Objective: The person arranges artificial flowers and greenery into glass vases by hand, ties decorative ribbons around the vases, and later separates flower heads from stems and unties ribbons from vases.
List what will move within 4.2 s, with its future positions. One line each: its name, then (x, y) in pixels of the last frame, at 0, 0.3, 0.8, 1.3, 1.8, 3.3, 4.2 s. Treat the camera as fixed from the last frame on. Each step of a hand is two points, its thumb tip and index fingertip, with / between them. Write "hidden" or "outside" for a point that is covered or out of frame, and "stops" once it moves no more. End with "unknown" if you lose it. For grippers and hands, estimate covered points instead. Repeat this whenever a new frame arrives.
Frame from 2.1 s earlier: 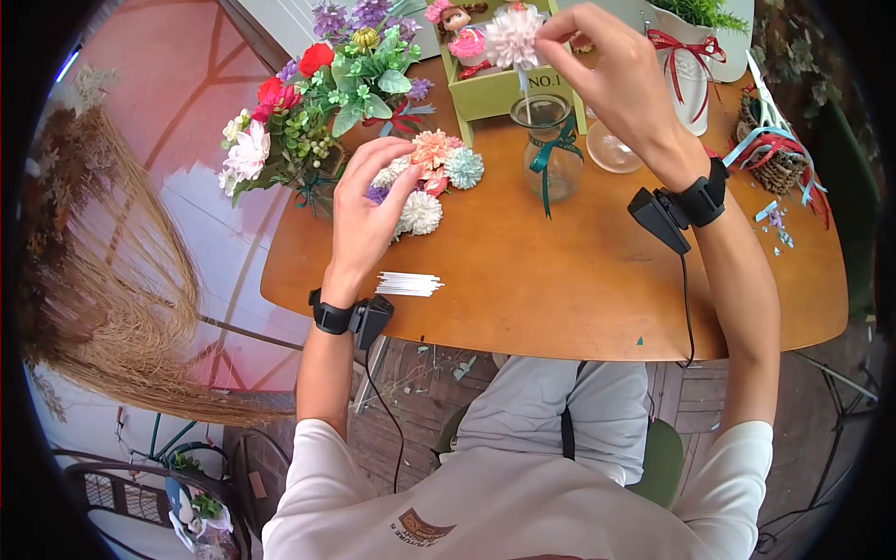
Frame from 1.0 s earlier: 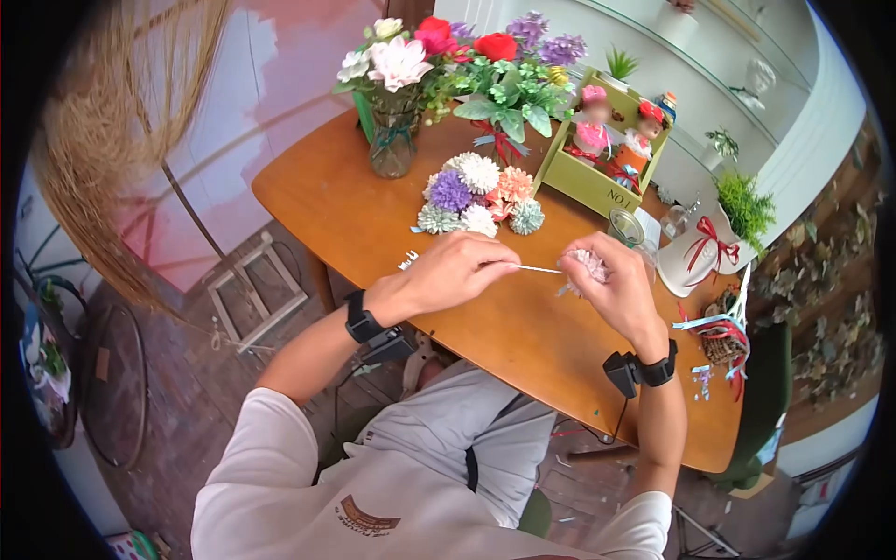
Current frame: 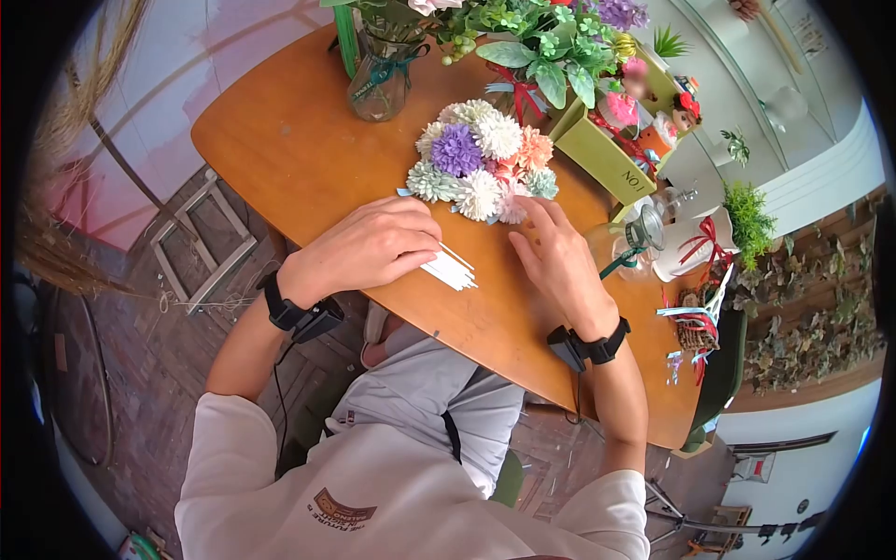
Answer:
clear glass vase with flared neck: (624, 244) (624, 244) (624, 244) (624, 244) (618, 236) (630, 265) (628, 265)
left hand: (432, 256)/(430, 249) (429, 272)/(429, 257) (432, 273)/(437, 259) (617, 224)/(616, 211) (614, 275)/(622, 216) (615, 301)/(626, 251) (605, 225)/(605, 222)
right hand: (521, 239)/(525, 207) (562, 280)/(569, 244) (663, 313)/(668, 298) (667, 298)/(655, 304) (644, 302)/(632, 309) (635, 304)/(637, 291) (638, 310)/(639, 310)

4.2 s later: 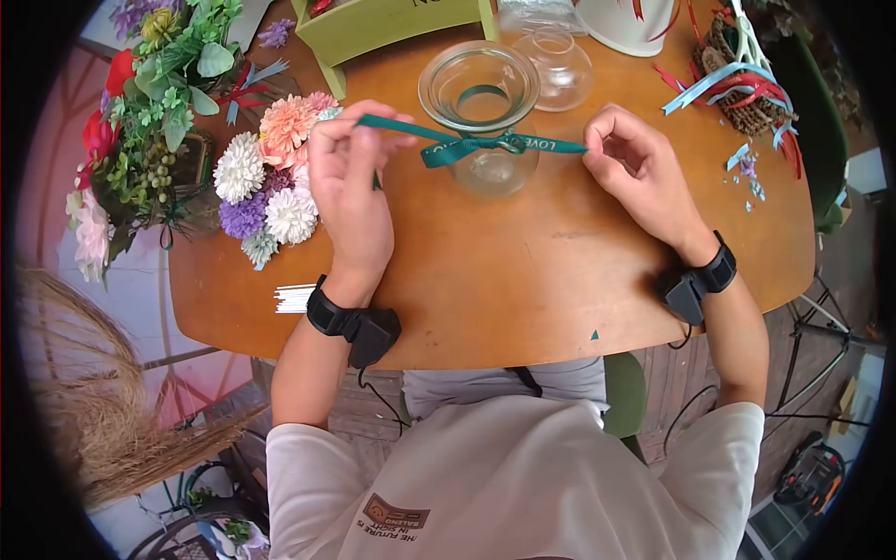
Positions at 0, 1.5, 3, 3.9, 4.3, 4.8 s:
dark green lettered ribbon: (487, 143) (473, 141) (516, 204) (507, 211) (516, 215) (496, 88)
left hand: (371, 128)/(371, 123) (478, 169)/(452, 96) (487, 192)/(511, 199) (506, 210)/(503, 237) (458, 177)/(479, 190) (374, 123)/(403, 113)
right hand: (588, 158)/(592, 156) (550, 186)/(555, 170) (566, 372)/(564, 363) (547, 236)/(512, 175) (593, 187)/(578, 198) (634, 97)/(622, 107)

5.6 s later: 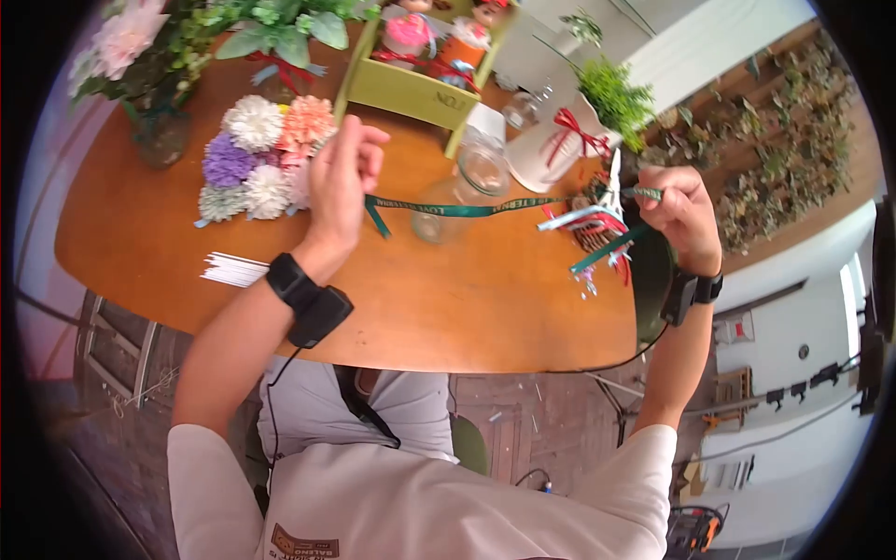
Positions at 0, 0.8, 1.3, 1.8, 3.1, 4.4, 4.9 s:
clear glass vase with flared neck: (459, 195) (459, 195) (459, 195) (459, 195) (465, 201) (463, 212) (466, 210)
dark green lettered ribbon: (497, 209) (575, 222) (587, 215) (554, 214) stops
left hand: (351, 120)/(382, 142) (365, 127)/(386, 157) (369, 130)/(387, 161) (374, 130)/(389, 160) (450, 240)/(442, 187) unknown
right hand: (666, 188)/(643, 202) (648, 201)/(650, 201) (652, 234)/(658, 228) (578, 251)/(575, 247) (478, 250)/(477, 234) (471, 262)/(470, 218) (471, 261)/(471, 219)

